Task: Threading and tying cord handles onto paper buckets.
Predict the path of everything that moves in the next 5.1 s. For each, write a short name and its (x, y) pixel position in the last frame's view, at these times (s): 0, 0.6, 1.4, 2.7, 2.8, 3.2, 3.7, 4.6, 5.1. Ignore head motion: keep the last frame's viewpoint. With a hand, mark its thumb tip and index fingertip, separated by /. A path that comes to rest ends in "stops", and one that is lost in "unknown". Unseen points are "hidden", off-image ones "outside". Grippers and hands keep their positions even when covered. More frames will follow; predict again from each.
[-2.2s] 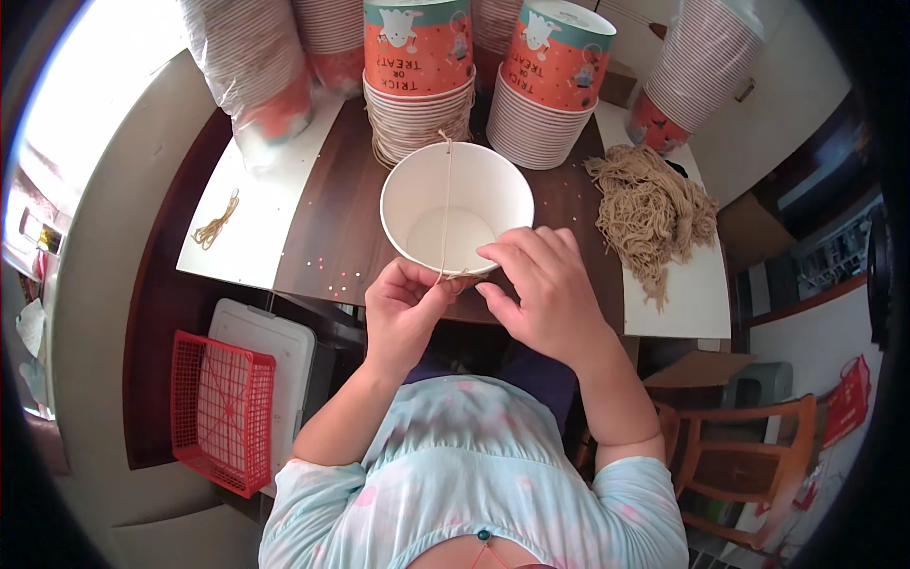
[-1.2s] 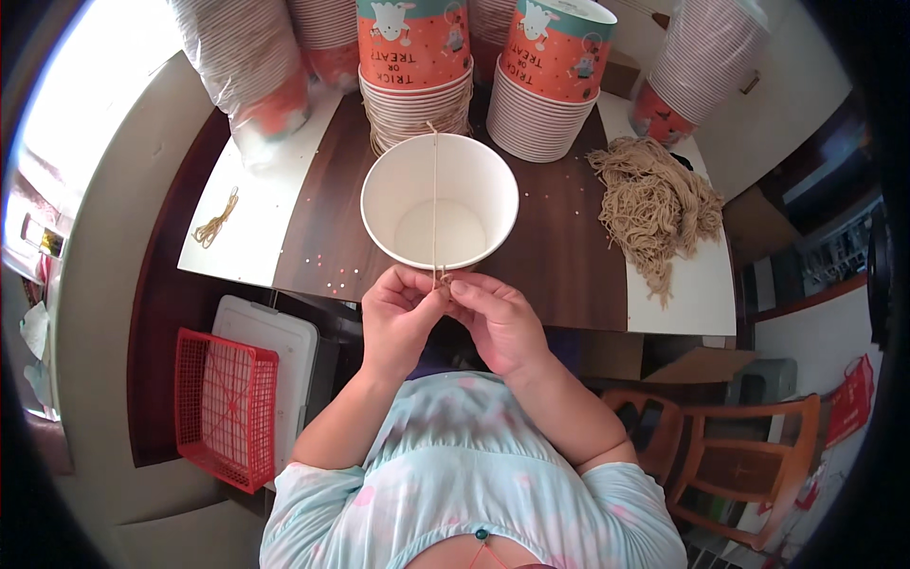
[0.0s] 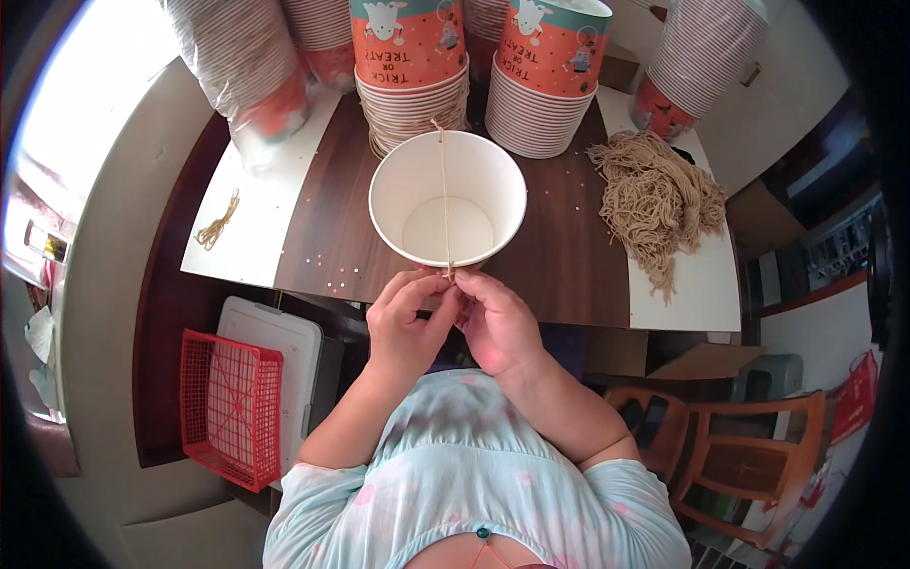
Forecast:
orange Halloween paper bucket: (446, 201) (444, 202) (455, 201) (463, 226) (464, 225) (463, 228) (476, 225) outside (415, 22)
tan twine cord: (446, 232) (437, 239) (453, 217) (434, 222) (436, 223) (418, 213) (413, 246) hidden hidden
left hand: (449, 290)/(443, 282) (438, 286)/(433, 283) (441, 284)/(460, 245) (434, 220)/(426, 226) (435, 219)/(427, 224) (408, 203)/(404, 209) (383, 235)/(376, 195) (375, 1)/outside (455, 166)/(452, 101)
right hand: (465, 275)/(450, 266) (464, 277)/(453, 274) (489, 280)/(493, 277) (477, 288)/(485, 281) (476, 287)/(483, 280) (481, 294)/(487, 293) (518, 180)/(519, 165) (419, 0)/outside (548, 32)/(570, 7)

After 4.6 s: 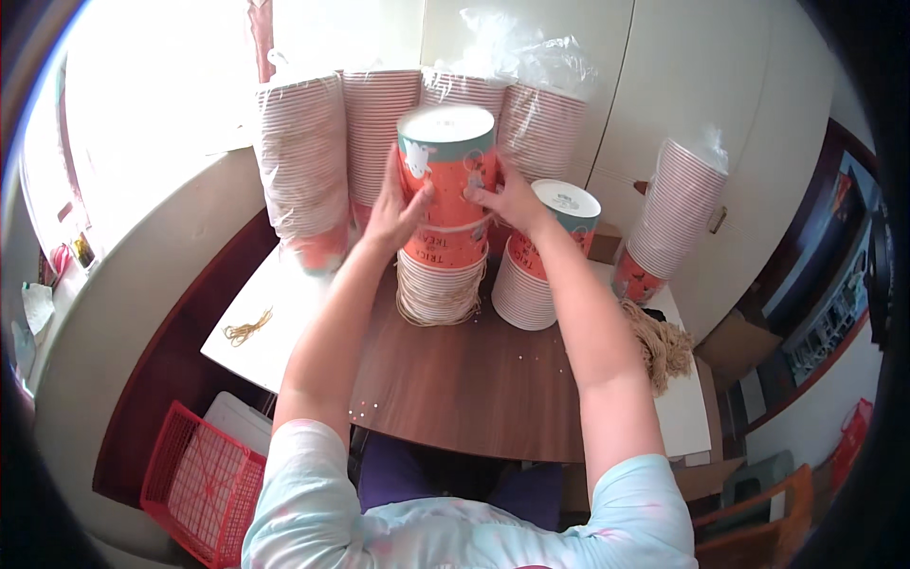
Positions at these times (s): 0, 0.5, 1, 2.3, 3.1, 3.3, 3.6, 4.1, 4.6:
orange Halloween paper bucket: (446, 166) (450, 213) stops
orange Halloween paper bucket: (557, 228) (554, 230) (590, 179) (492, 365) stops
tan twine cord: hidden hidden hidden (651, 294) (630, 281) (599, 334) (547, 408) (520, 442) (517, 446)
left hand: (428, 188)/(390, 150) (482, 342)/(485, 298) (664, 507)/(682, 455) (511, 392)/(516, 364) (609, 332)/(604, 330) (552, 373)/(553, 387) (526, 392)/(527, 409) (504, 398)/(514, 416) (505, 420)/(506, 427)
right hand: (461, 197)/(474, 156) (549, 226)/(568, 204) (590, 148)/(605, 130) (664, 278)/(662, 281) (661, 249)/(649, 254) (656, 289)/(646, 291) (570, 371)/(582, 324) (517, 416)/(514, 399) (519, 425)/(515, 413)

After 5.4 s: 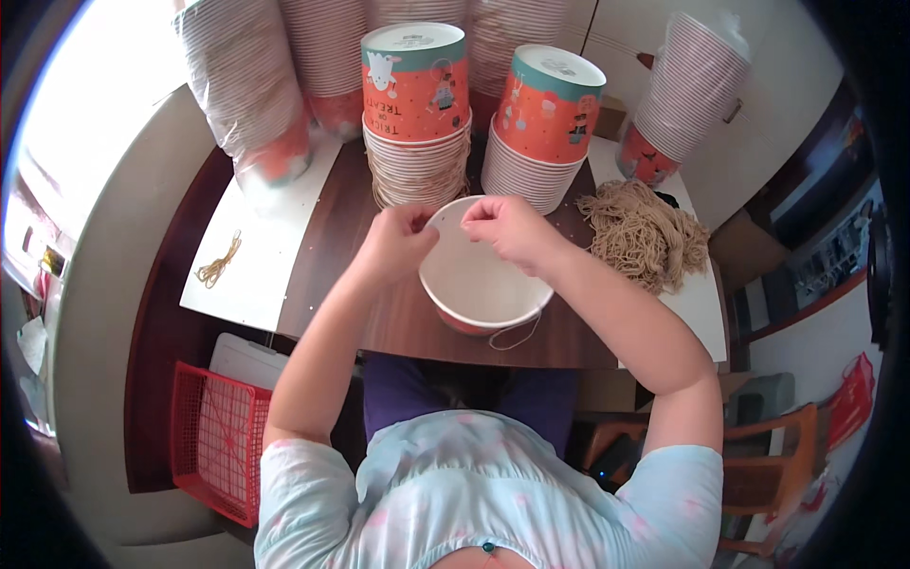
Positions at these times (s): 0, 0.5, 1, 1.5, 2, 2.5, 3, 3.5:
orange Halloween paper bucket: (486, 265) (500, 284) (502, 286) (516, 284) (505, 263) (474, 242) (468, 257) (471, 262)
tan twine cord: (523, 330) (549, 346) (549, 350) (543, 355) (476, 286) (471, 307) (478, 358) (452, 339)
left hand: (433, 230)/(434, 214) (431, 243)/(443, 243) (436, 247)/(446, 248) (445, 273)/(442, 269) (409, 283)/(414, 288) (432, 316)/(442, 294) (450, 331)/(447, 315) (447, 340)/(440, 324)
right hand: (461, 229)/(464, 232) (457, 251)/(461, 259) (454, 252)/(460, 261) (457, 273)/(461, 279) (496, 330)/(503, 294) (475, 330)/(477, 322) (487, 341)/(478, 319) (475, 351)/(467, 339)

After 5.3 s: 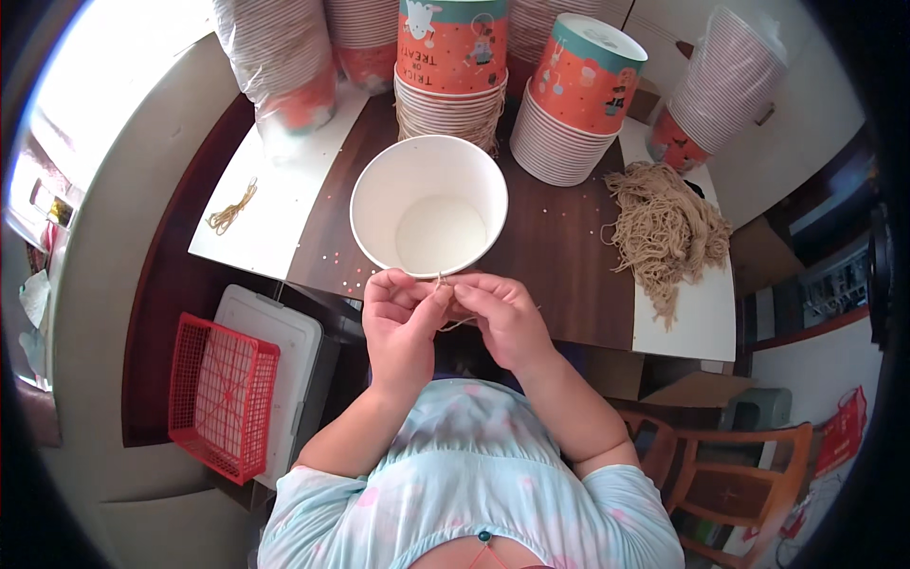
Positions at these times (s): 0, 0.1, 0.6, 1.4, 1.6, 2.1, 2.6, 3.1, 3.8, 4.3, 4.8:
orange Halloween paper bucket: (428, 208) (433, 209) (478, 204) (471, 210) (473, 205) (433, 208) (390, 256) (461, 232) (514, 253) (565, 238) (565, 238)
tan twine cord: (452, 319) (450, 323) (465, 309) (472, 290) (467, 306) (464, 332) (476, 340) (490, 312) (468, 301) (552, 219) (546, 229)
left hand: (439, 290)/(411, 280) (440, 293)/(415, 286) (452, 289)/(427, 284) (459, 300)/(463, 287) (446, 293)/(446, 287) (460, 319)/(468, 320) (473, 353)/(477, 355) (484, 329)/(492, 338) (406, 306)/(409, 312) (540, 204)/(532, 226) (506, 250)/(513, 263)
right hand: (456, 292)/(437, 282) (462, 287)/(438, 282) (477, 277)/(461, 274) (483, 282)/(467, 281) (496, 273)/(482, 274) (501, 285)/(510, 256) (451, 333)/(449, 304) (485, 306)/(491, 294) (577, 299)/(584, 297) (530, 247)/(523, 180) (562, 219)/(561, 217)

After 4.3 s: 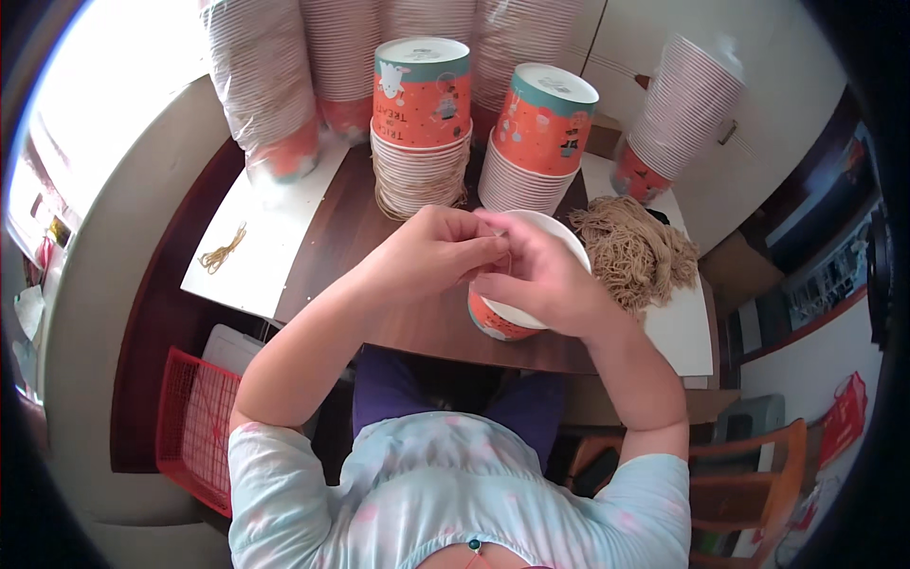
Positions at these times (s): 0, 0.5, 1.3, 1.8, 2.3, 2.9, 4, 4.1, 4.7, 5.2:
orange Halloween paper bucket: (523, 279) (523, 279) (523, 279) (523, 279) (521, 274) (524, 274) (514, 284) (502, 287) (511, 289) (498, 271)
tan twine cord: (505, 256) (503, 266) (484, 284) (578, 288) (490, 242) (475, 243) (510, 280) (467, 301) (498, 303) (487, 296)
left hand: (493, 243)/(489, 264) (468, 286)/(476, 298) (478, 276)/(482, 295) (475, 298)/(470, 294) (454, 244)/(460, 238) (459, 250)/(468, 247) (468, 308)/(481, 310) (462, 315)/(473, 317) (442, 338)/(444, 334) (458, 347)/(453, 339)
right hand: (485, 281)/(479, 224) (517, 256)/(517, 254) (496, 290)/(487, 279) (493, 299)/(494, 290) (488, 249)/(492, 251) (477, 247)/(479, 251) (483, 308)/(485, 297) (493, 283)/(498, 265) (465, 364)/(469, 358) (472, 347)/(465, 334)

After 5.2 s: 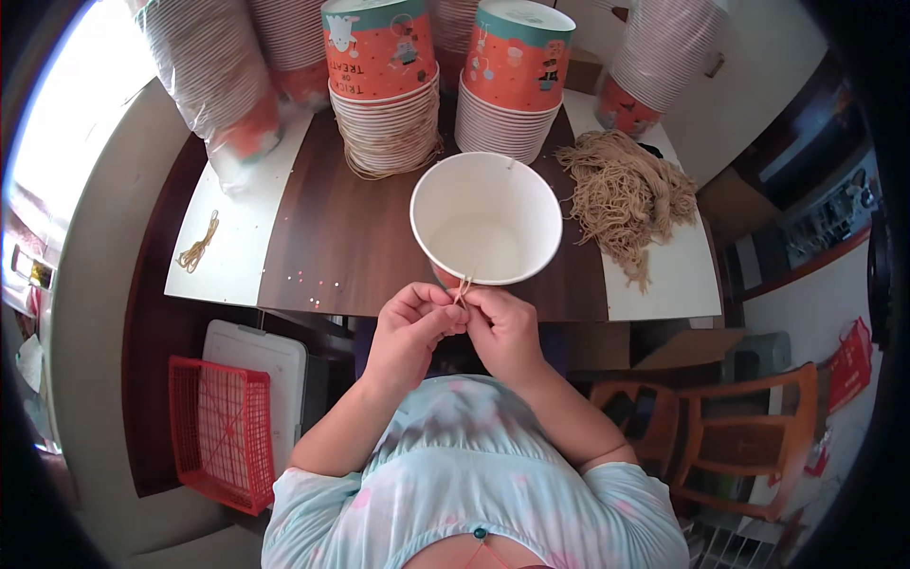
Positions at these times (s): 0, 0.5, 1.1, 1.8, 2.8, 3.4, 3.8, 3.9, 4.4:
orange Halloween paper bucket: (485, 220) (444, 215) (444, 213) (447, 221) (457, 219) (461, 224) (459, 226) (458, 225) (438, 224)
tan twine cord: (476, 249) (447, 242) (443, 238) (457, 250) (452, 237) (441, 236) (436, 233) (435, 232) (424, 229)
left hand: (451, 310)/(444, 301) (428, 310)/(424, 302) (441, 311)/(437, 297) (445, 309)/(441, 303) (467, 295)/(469, 276) (465, 295)/(464, 283) (445, 289)/(450, 281) (442, 287)/(448, 277) (440, 280)/(449, 270)
right hand: (466, 307)/(457, 295) (459, 295)/(441, 295) (454, 297)/(439, 290) (481, 293)/(483, 294) (510, 288)/(515, 292) (507, 293)/(510, 299) (504, 293)/(509, 293) (506, 289)/(518, 275) (474, 286)/(483, 281)

